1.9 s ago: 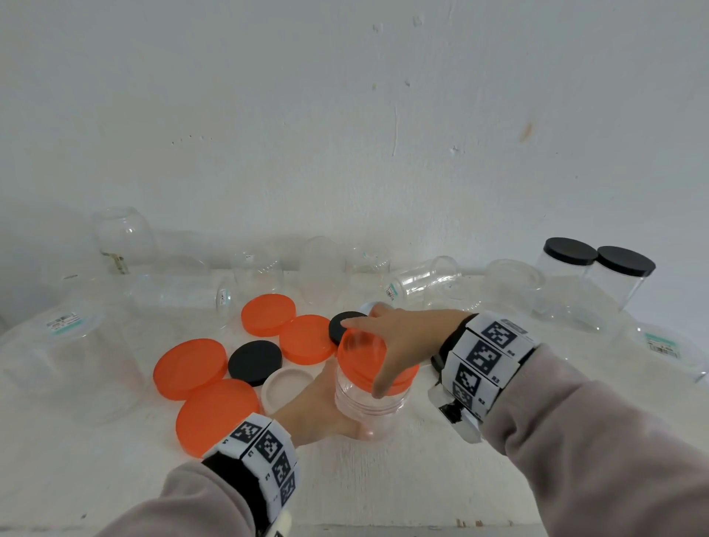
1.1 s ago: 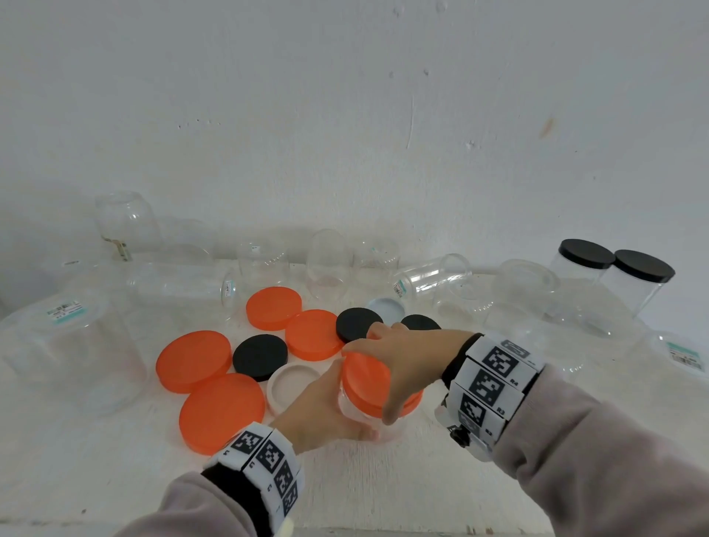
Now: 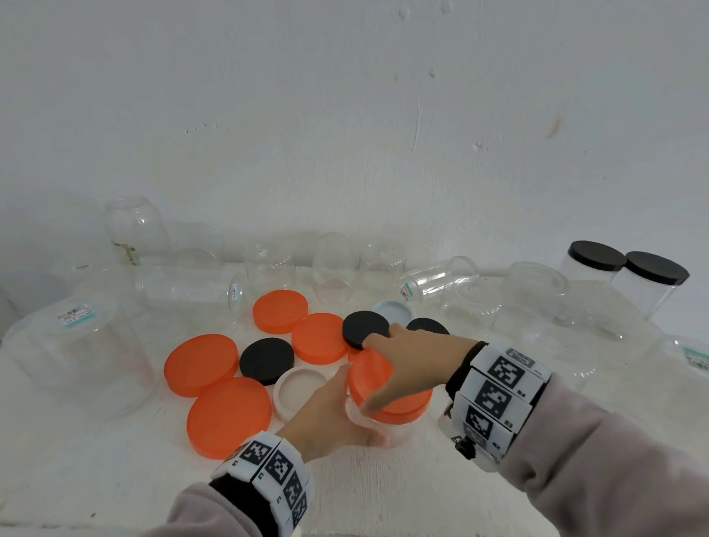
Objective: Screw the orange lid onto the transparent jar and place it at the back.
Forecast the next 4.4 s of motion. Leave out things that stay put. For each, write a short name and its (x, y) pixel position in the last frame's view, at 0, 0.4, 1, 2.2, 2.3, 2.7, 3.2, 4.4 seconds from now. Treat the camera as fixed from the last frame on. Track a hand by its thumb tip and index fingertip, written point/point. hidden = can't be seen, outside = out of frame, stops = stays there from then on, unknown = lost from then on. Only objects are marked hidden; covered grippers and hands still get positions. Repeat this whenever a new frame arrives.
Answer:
right hand: (359, 415)/(363, 353) (376, 424)/(352, 353) (359, 417)/(371, 355) (377, 437)/(361, 350) (381, 435)/(358, 351) (371, 428)/(364, 340) (361, 417)/(376, 349) (365, 423)/(357, 346)

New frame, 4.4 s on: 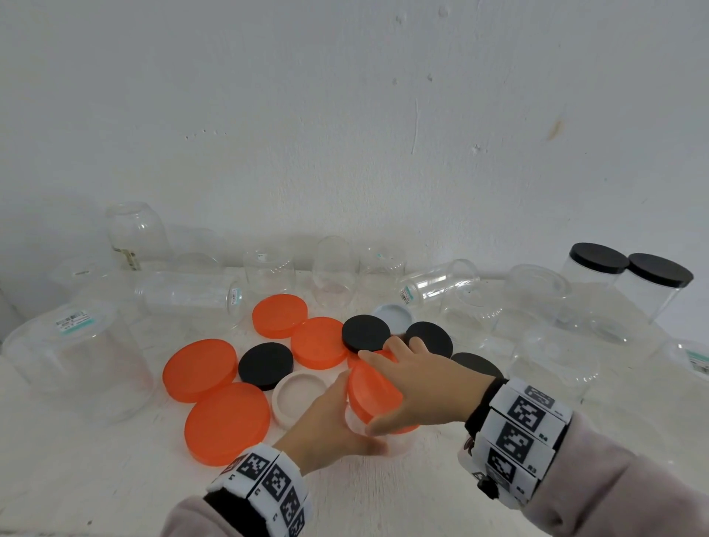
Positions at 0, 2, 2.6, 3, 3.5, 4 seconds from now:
short transparent jar: (377, 435) hidden (385, 267) (395, 278) (390, 283) (387, 285)
orange lid: (385, 393) hidden (380, 230) (395, 247) (389, 256) (385, 258)
short transparent jar: (383, 266) (383, 266) (473, 252) (472, 322) (460, 350) (481, 364)

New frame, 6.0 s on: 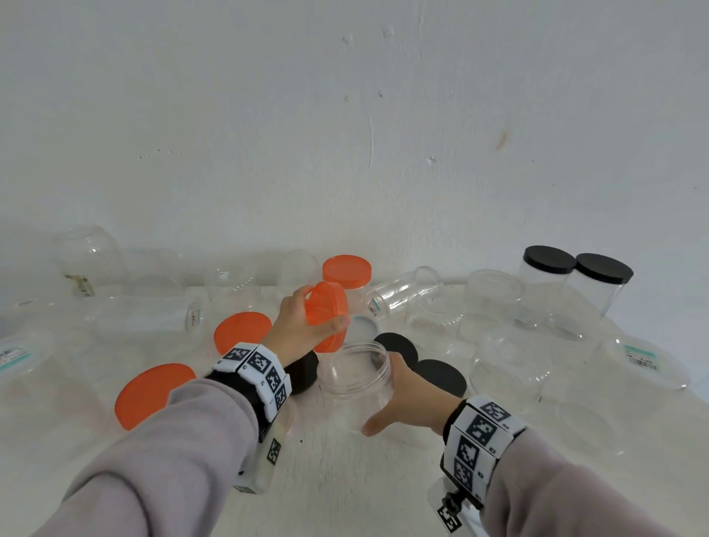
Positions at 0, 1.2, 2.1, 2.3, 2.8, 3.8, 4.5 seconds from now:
short transparent jar: (357, 387) (353, 414) (344, 423) stops
orange lid: (327, 317) (357, 376) (338, 388) stops
left hand: (349, 317)/(314, 286) (377, 413)/(359, 334) (339, 430)/(319, 358) (340, 434)/(318, 361) (347, 432)/(327, 362) stops
right hand: (359, 431)/(369, 356) (355, 436)/(359, 363) (350, 426)/(307, 349) (354, 424)/(303, 359) (314, 421)/(320, 353) (315, 410)/(322, 354) (322, 416)/(336, 353)

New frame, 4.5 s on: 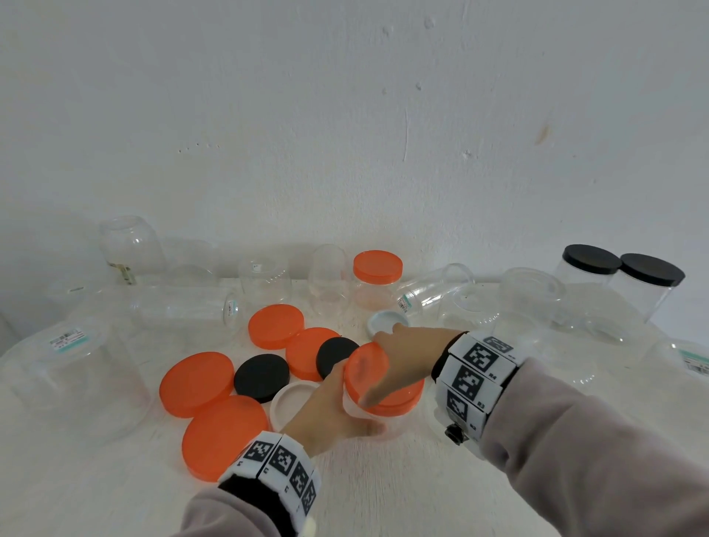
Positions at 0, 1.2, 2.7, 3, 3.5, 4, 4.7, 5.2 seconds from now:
short transparent jar: (378, 419) (375, 418) (375, 418) (374, 419) (375, 419) (371, 397) (372, 386) (385, 393)
orange lid: (382, 380) (381, 381) (380, 380) (379, 382) (380, 381) (377, 358) (380, 352) (387, 361)
tall transparent jar with label: (435, 289) (435, 289) (435, 289) (435, 289) (435, 289) (438, 283) (435, 283) (430, 262)
left hand: (388, 425)/(365, 355) (387, 425)/(367, 353) (389, 423)/(365, 354) (389, 424)/(363, 352) (391, 427)/(367, 355) (388, 411)/(345, 334) (399, 404)/(346, 332) (400, 407)/(348, 331)
right hand: (363, 409)/(372, 348) (381, 421)/(352, 344) (371, 420)/(352, 341) (369, 418)/(349, 345) (356, 395)/(356, 341) (405, 306)/(398, 274) (426, 305)/(407, 274) (423, 291)/(433, 232)

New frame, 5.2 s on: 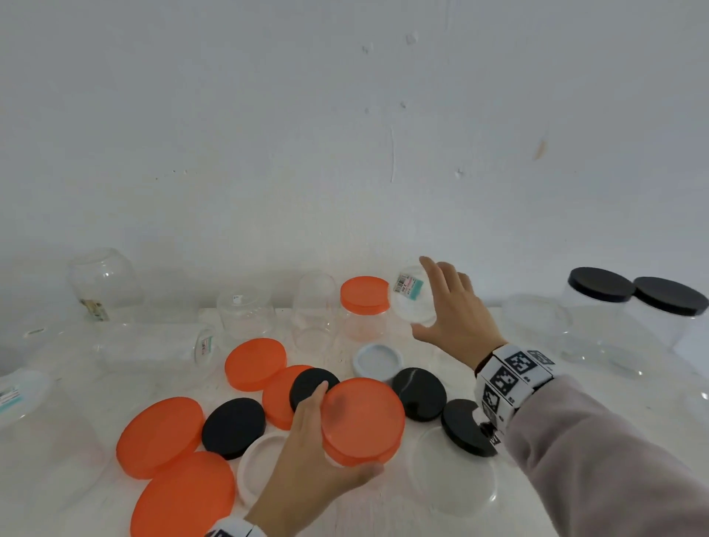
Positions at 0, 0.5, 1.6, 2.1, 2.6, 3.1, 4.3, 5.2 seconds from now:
short transparent jar: (360, 462) (411, 333) (429, 330) (422, 335) stops
orange lid: (362, 421) (413, 294) (431, 299) (424, 302) stops
tall transparent jar with label: (419, 295) (557, 282) (534, 307) (520, 328) (500, 351) (435, 380) (369, 421) (371, 447)
black lid: (419, 394) (419, 394) (419, 394) (436, 393) (418, 403) (335, 351) (309, 356) (376, 394)
left hand: (384, 470)/(327, 375) (429, 330)/(384, 267) (443, 315)/(406, 280) (434, 418)/(423, 359) (414, 426)/(403, 360) (347, 372)/(319, 355) (336, 369)/(323, 341) (395, 418)/(367, 335)
right hand: (411, 326)/(421, 261) (536, 304)/(626, 252) (570, 346)/(552, 337) (526, 369)/(517, 355) (490, 399)/(483, 393) (414, 405)/(416, 406) (355, 467)/(380, 379) (353, 451)/(377, 365)

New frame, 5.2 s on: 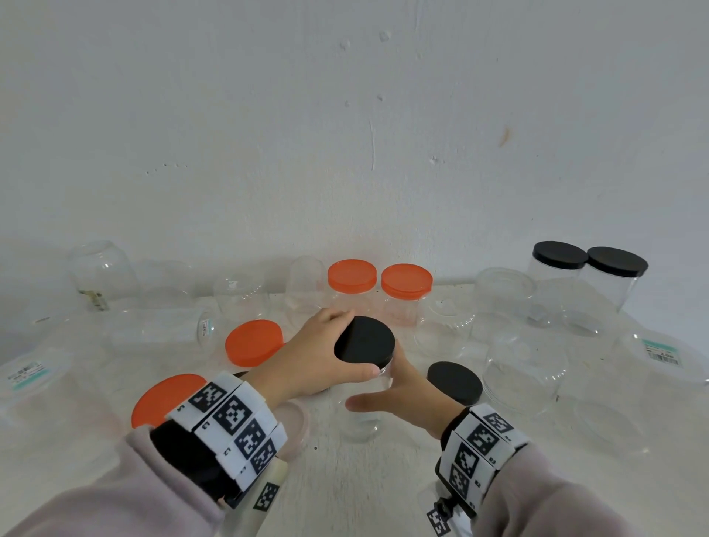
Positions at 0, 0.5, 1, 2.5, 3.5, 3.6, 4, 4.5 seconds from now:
black lid: (364, 342) (348, 342) (341, 345) (335, 349) (337, 353) stops
left hand: (381, 368)/(355, 304) (377, 395)/(349, 323) (377, 388)/(347, 329) (378, 387)/(348, 334) (379, 391)/(352, 339) stops
right hand: (347, 401)/(365, 330) (352, 365)/(346, 297) (349, 372)/(325, 320) (331, 375)/(349, 336) (327, 378)/(356, 341) (343, 385)/(345, 336) (349, 384)/(325, 334) (356, 387)/(319, 336)

